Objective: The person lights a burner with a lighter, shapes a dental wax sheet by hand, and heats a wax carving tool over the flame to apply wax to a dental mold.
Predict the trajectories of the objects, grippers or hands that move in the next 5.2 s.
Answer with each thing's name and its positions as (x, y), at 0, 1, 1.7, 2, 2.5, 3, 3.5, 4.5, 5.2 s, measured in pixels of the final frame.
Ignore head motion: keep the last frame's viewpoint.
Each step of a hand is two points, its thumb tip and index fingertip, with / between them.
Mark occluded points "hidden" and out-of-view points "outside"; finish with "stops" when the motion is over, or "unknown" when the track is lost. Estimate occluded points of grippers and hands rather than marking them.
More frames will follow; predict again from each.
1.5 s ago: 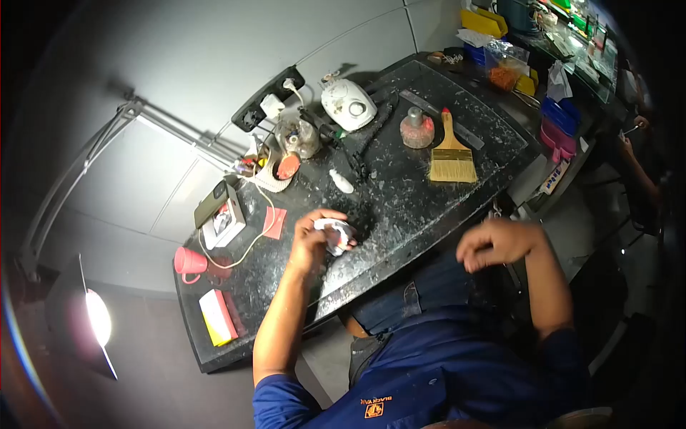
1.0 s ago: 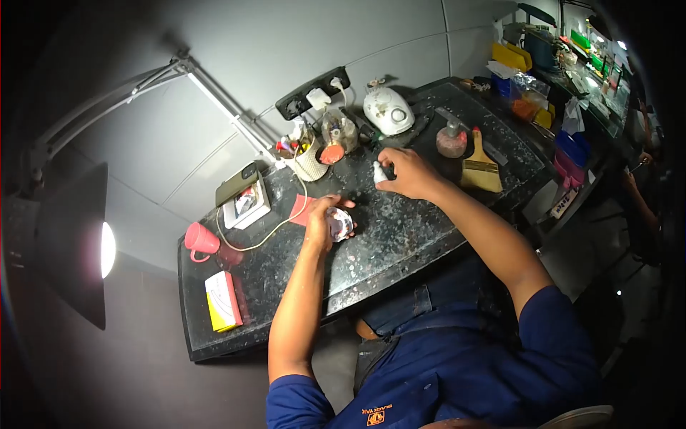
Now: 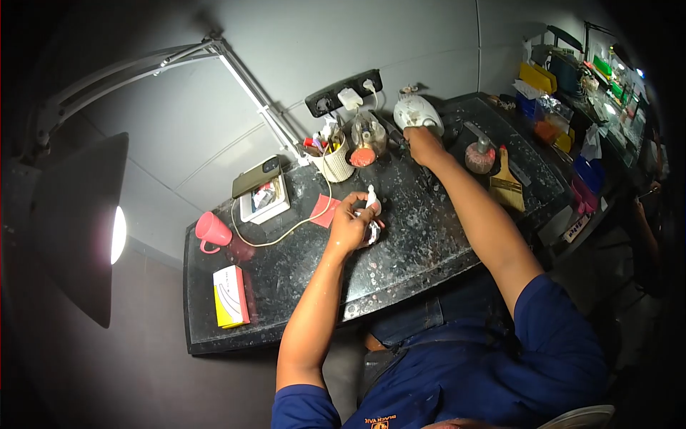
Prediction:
white dental mold: (371, 231) (372, 232) (311, 217) (312, 216) (337, 230) (367, 247) hidden hidden hidden
small white glue bottle: (372, 201) (376, 205) (300, 192) (302, 194) (301, 197) stops
green bottle cap: hidden (373, 186) (291, 177) (291, 181) stops
wax-stained alcohol burner: (480, 157) (480, 157) (477, 158) (474, 167) (390, 215) stops
metal burner cap: (483, 143) (483, 143) (485, 142) (479, 148) (386, 198) (386, 195) (389, 176) hidden hidden
left hand: (377, 205)/(373, 200) (380, 207)/(378, 202) (302, 193)/(295, 190) (302, 195)/(301, 193) (330, 203)/(315, 197) (386, 224)/(367, 218) (389, 224)/(369, 205) stops
right hand: (413, 143)/(407, 138) (375, 196)/(373, 186) (477, 153)/(483, 143) (476, 156)/(480, 147) (389, 209)/(390, 193) (379, 204)/(386, 195) (382, 184)/(388, 177) (303, 136)/(296, 134) (307, 127)/(304, 122)

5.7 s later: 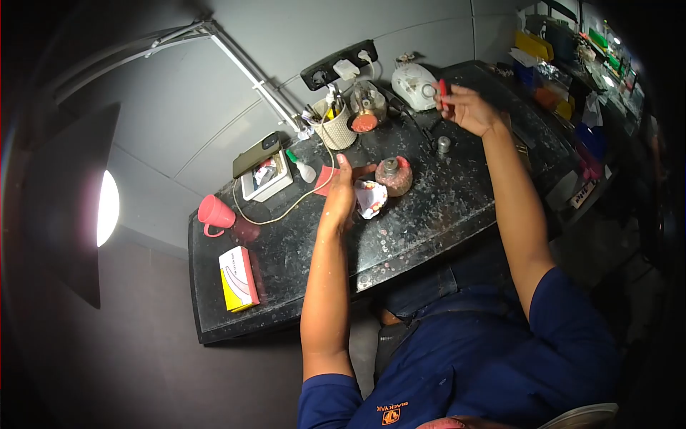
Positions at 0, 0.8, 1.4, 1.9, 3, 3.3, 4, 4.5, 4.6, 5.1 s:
white dental mold: (370, 198) (373, 192) (366, 186) (351, 194) (351, 192) (362, 198) (365, 204) stops
red lighter: (443, 94) (430, 111) (419, 125) (412, 144) (451, 168) stops
metal ladle of pink wax: (364, 123) (364, 123) (364, 123) (364, 123) (364, 123) (364, 123) (394, 143) (389, 142) stops
left hand: (338, 155)/(375, 173) (332, 158)/(376, 174) (340, 161)/(368, 165) (342, 168)/(362, 157) (334, 166)/(358, 170) (344, 165)/(365, 176) (336, 180)/(330, 185) (339, 191)/(321, 191) (340, 189)/(321, 189) (328, 177)/(320, 188)
right hand: (443, 93)/(435, 88) (404, 132)/(421, 145) (396, 133)/(406, 138) (402, 138)/(414, 152) (402, 129)/(405, 130) (396, 136)/(381, 121) (418, 128)/(423, 136) (400, 127)/(398, 128) (400, 128)/(399, 130) (411, 117)/(408, 120)

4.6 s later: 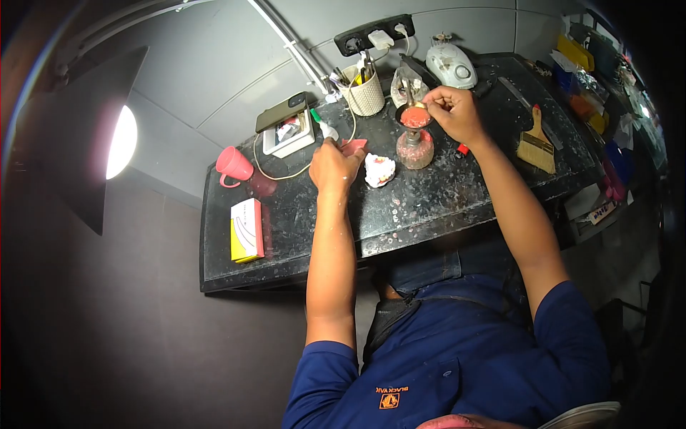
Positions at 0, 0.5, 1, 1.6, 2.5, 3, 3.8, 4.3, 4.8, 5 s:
pink wax sheet: (353, 148) (353, 138) (332, 121) (390, 123) (397, 138) (396, 138) (404, 143) (404, 149) (411, 151) (411, 151)
left hand: (360, 154)/(341, 151) (349, 140)/(340, 149) (337, 131)/(323, 125) (372, 137)/(337, 116) (384, 137)/(386, 141) (388, 150)/(389, 151) (380, 142)/(386, 144) (379, 143)/(386, 144) (389, 146)/(395, 152) (392, 146)/(397, 153)
right hand: (428, 101)/(426, 103) (440, 92)/(436, 94) (438, 103)/(437, 106) (414, 134)/(408, 123) (407, 136)/(408, 121) (408, 141)/(402, 124) (405, 142)/(406, 133) (406, 148)/(407, 138) (413, 150)/(415, 143) (415, 150)/(416, 144)

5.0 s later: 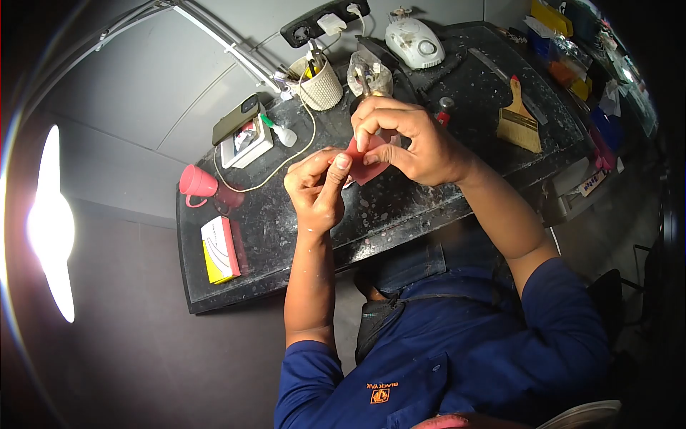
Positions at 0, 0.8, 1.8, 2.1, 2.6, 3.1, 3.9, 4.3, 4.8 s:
pink wax sheet: (366, 160) (371, 167) (367, 163) (367, 164) (364, 166) (364, 169) (345, 159) (342, 158) (340, 155)
left hand: (344, 154)/(353, 159) (353, 159)/(357, 160) (338, 149)/(350, 152) (337, 146)/(350, 154) (335, 141)/(345, 152) (342, 141)/(350, 155) (307, 136)/(319, 155) stops
right hand: (371, 155)/(372, 148) (379, 157)/(382, 155) (367, 159)/(371, 145) (369, 160)/(376, 148) (367, 154)/(367, 143) (369, 150)/(371, 143) (423, 66)/(414, 68) (431, 71)/(416, 72) (434, 72)/(422, 77)

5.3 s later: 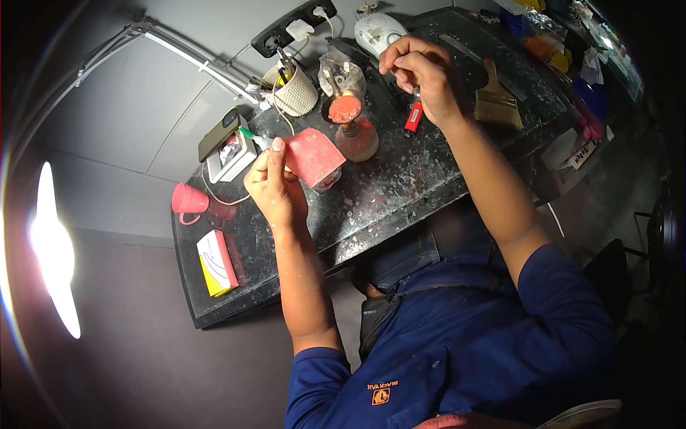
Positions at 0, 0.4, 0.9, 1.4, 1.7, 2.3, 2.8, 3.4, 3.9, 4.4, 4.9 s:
pink wax sheet: (313, 157) (314, 156) (311, 153) (311, 153) (312, 154) (312, 154) (309, 153) (302, 153) stops
left hand: (274, 144)/(290, 154) (276, 142)/(290, 153) (273, 140)/(287, 149) (273, 142)/(286, 151) (274, 141)/(288, 152) (274, 142)/(288, 151) (271, 142)/(285, 157) (264, 142)/(278, 157) stops
right hand: (401, 57)/(391, 68) (396, 54)/(387, 63) (379, 52)/(375, 59) (394, 40)/(389, 65) (395, 39)/(388, 55) (393, 44)/(384, 46) (405, 34)/(408, 62) (382, 57)/(375, 53) (374, 63)/(377, 63) (379, 62)/(373, 43) (376, 67)/(371, 50)

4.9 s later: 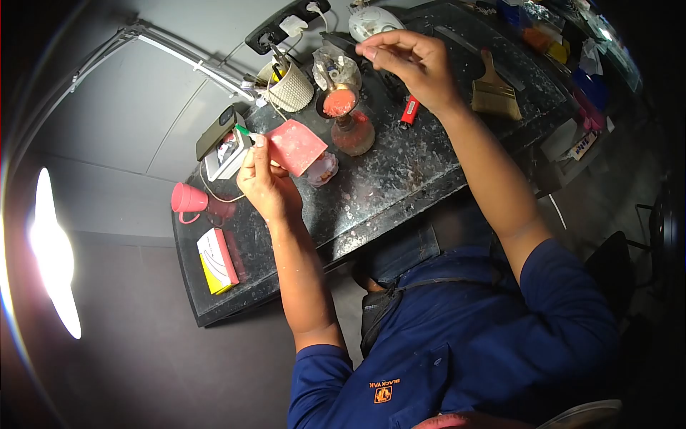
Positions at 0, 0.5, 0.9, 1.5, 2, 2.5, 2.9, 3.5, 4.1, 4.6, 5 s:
pink wax sheet: (295, 147) (322, 148) (326, 135) (336, 140) (320, 140) (338, 95) (335, 81) (331, 144) (323, 147) (314, 144) (318, 144)
left hand: (257, 141)/(271, 155) (289, 144)/(304, 142) (317, 144)/(304, 124) (323, 153)/(325, 147) (317, 156)/(322, 151) (281, 142)/(292, 137) (272, 138)/(283, 131) (327, 146)/(333, 130) (331, 150)/(331, 132) (322, 143)/(318, 132) (321, 145)/(318, 138)
right hand: (369, 59)/(363, 42) (347, 164)/(326, 123) (343, 141)/(334, 121) (339, 143)/(334, 118) (333, 154)/(313, 117) (349, 89)/(346, 86) (346, 83)/(339, 73) (338, 136)/(329, 134) (339, 133)/(321, 134) (329, 144)/(317, 123) (330, 150)/(319, 130)

